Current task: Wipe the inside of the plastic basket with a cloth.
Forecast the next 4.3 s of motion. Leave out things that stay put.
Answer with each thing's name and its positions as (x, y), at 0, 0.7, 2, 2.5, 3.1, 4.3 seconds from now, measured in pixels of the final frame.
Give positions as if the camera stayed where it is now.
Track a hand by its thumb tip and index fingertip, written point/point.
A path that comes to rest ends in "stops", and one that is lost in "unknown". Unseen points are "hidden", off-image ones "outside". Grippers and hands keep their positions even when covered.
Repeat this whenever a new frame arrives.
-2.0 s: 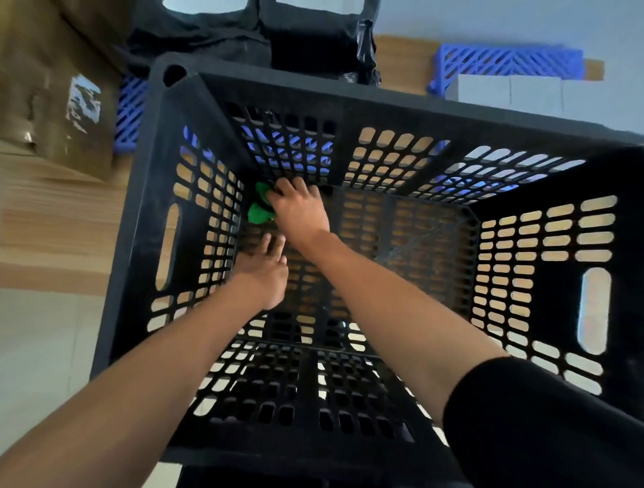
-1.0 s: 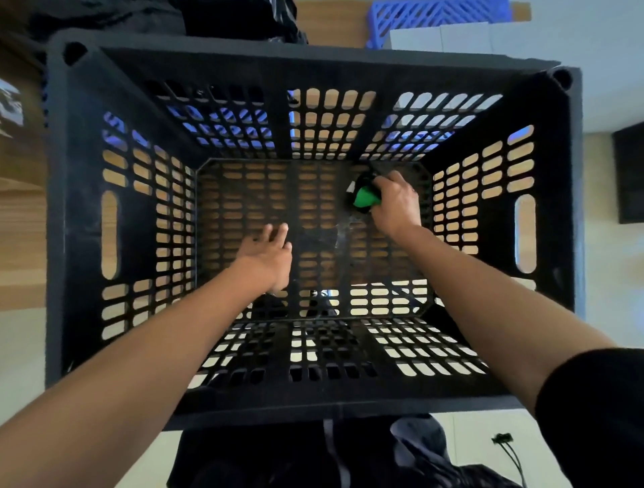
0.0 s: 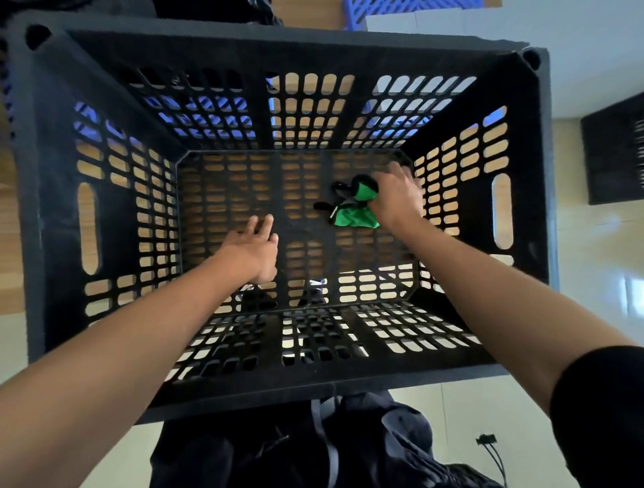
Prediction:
green and grey cloth with black trim: (355, 207) (320, 251) (291, 302) (299, 197) (334, 215) (367, 290)
left hand: (268, 263)/(273, 231) (266, 256)/(274, 233) (234, 258)/(274, 233) (240, 257)/(274, 233) (247, 260)/(274, 232) (290, 268)/(315, 240)
right hand: (378, 203)/(373, 183) (339, 258)/(317, 247) (307, 303)/(297, 306) (313, 208)/(302, 188) (348, 223)/(340, 209) (369, 288)/(347, 282)

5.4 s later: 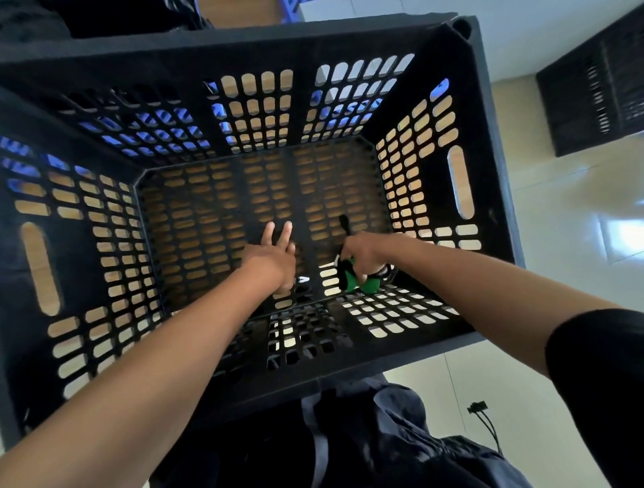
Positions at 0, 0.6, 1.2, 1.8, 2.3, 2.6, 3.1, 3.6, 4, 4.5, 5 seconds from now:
green and grey cloth with black trim: (359, 278) (335, 189) (285, 168) (312, 162) (367, 162) (367, 227) (375, 281) (353, 265) (345, 193) (382, 174) (446, 123)
left hand: (272, 270)/(291, 239) (269, 271)/(291, 239) (272, 273)/(292, 239) (281, 268)/(300, 237) (279, 270)/(300, 241) (280, 276)/(300, 241) (280, 269)/(300, 237) (285, 252)/(302, 232) (315, 182)/(316, 173) (383, 166)/(382, 141) (455, 127)/(444, 94)
right hand: (361, 279)/(343, 259) (341, 204)/(343, 177) (297, 185)/(287, 158) (331, 179)/(312, 152) (383, 182)/(374, 165) (387, 224)/(378, 216) (382, 281)/(365, 268) (353, 266)/(350, 255) (341, 200)/(342, 177) (389, 216)/(376, 157) (508, 176)/(514, 134)

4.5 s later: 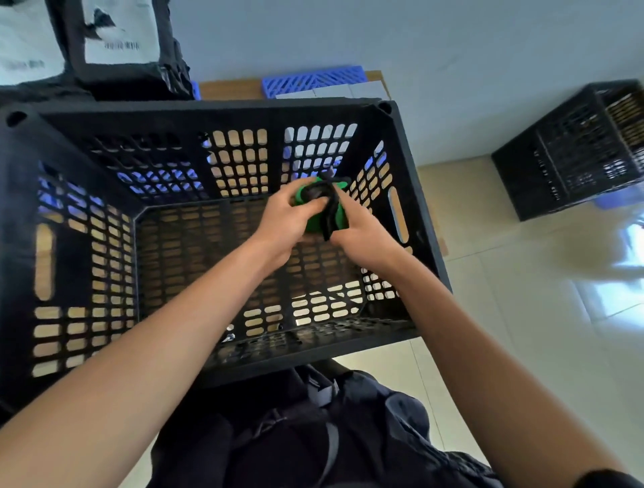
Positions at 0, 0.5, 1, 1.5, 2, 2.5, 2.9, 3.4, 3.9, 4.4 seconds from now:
green and grey cloth with black trim: (323, 204) (369, 167) (367, 178) (359, 195) (350, 201) (367, 212) (349, 236) (366, 246) (401, 251) (384, 267)
left hand: (323, 198)/(323, 181) (374, 170)/(367, 148) (379, 189)/(376, 177) (361, 196)/(357, 186) (361, 221)/(356, 201) (373, 229)/(364, 203) (352, 262)/(354, 248) (373, 268)/(375, 254) (411, 270)/(403, 251) (382, 290)/(377, 278)
right hand: (328, 237)/(317, 192) (415, 204)/(417, 174) (413, 209)/(418, 179) (416, 208)/(420, 181) (415, 210)/(422, 181) (415, 209)/(418, 182) (415, 208)/(418, 182) (415, 209)/(419, 180) (443, 251)/(432, 232) (442, 258)/(424, 247)

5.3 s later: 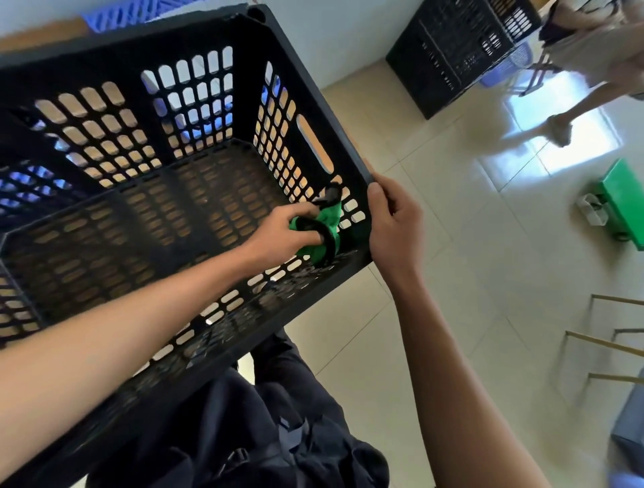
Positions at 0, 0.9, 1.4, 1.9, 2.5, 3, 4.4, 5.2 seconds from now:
green and grey cloth with black trim: (321, 230) (319, 252) (307, 254) (311, 252) (295, 266) (269, 273) (267, 282) (242, 316)
left hand: (318, 237)/(323, 224) (307, 267)/(294, 270) (288, 267)/(305, 261) (305, 258)/(327, 250) (281, 280)/(281, 286) (252, 287)/(275, 278) (263, 277)/(281, 278) (253, 311)/(269, 298)
right hand: (375, 187)/(363, 178) (382, 224)/(385, 191) (382, 223)/(386, 193) (376, 224)/(380, 193) (378, 221)/(381, 190) (377, 223)/(382, 191) (377, 222)/(384, 192) (327, 250)/(321, 231)

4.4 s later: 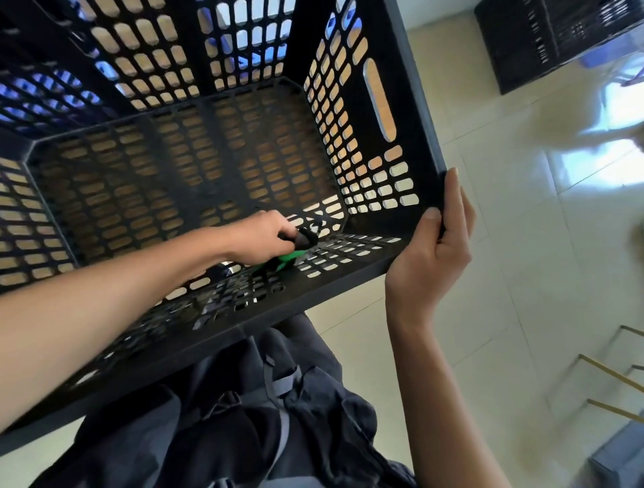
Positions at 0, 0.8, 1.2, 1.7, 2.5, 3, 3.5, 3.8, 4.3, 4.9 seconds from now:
green and grey cloth with black trim: (294, 249) (264, 287) (256, 281) (242, 269) (260, 280) (242, 293) (226, 282) (223, 282) (210, 293) (186, 306)
left hand: (290, 243)/(309, 247) (276, 285)/(296, 274) (256, 278)/(264, 281) (238, 267)/(249, 275) (267, 267)/(284, 274) (227, 299)/(253, 290) (213, 280)/(217, 291) (210, 282)/(211, 293) (200, 297)/(212, 299) (181, 302)/(153, 241)
right hand: (437, 213)/(455, 179) (372, 235)/(371, 211) (352, 254)/(328, 238) (350, 246)/(323, 230) (351, 244)/(321, 229) (353, 245)/(322, 226) (352, 242)/(323, 225) (348, 244)/(319, 228) (221, 251)/(209, 220) (177, 305)/(188, 298)

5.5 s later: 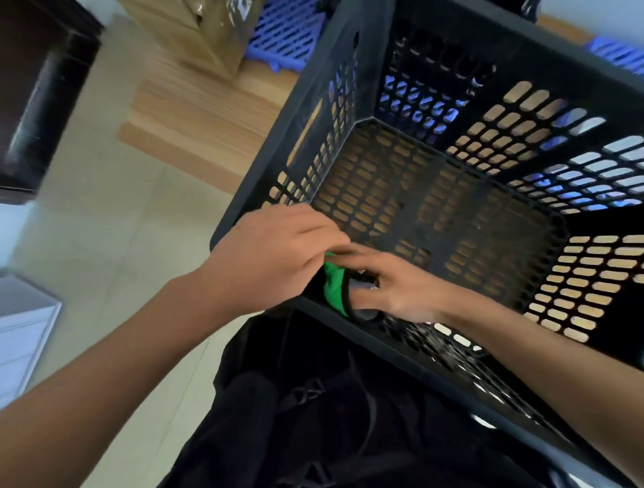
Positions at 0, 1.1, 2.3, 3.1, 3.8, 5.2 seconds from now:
green and grey cloth with black trim: (344, 290) (305, 248) (308, 250) (433, 162) (537, 65) (592, 140)
left hand: (320, 238)/(342, 235) (229, 213)/(252, 181) (230, 212)/(252, 182) (395, 148)/(376, 83) outside (495, 180)/(618, 90)
right hand: (342, 299)/(312, 260) (327, 263)/(308, 250) (336, 260)/(321, 261) (455, 162)/(407, 121) outside outside/(598, 124)

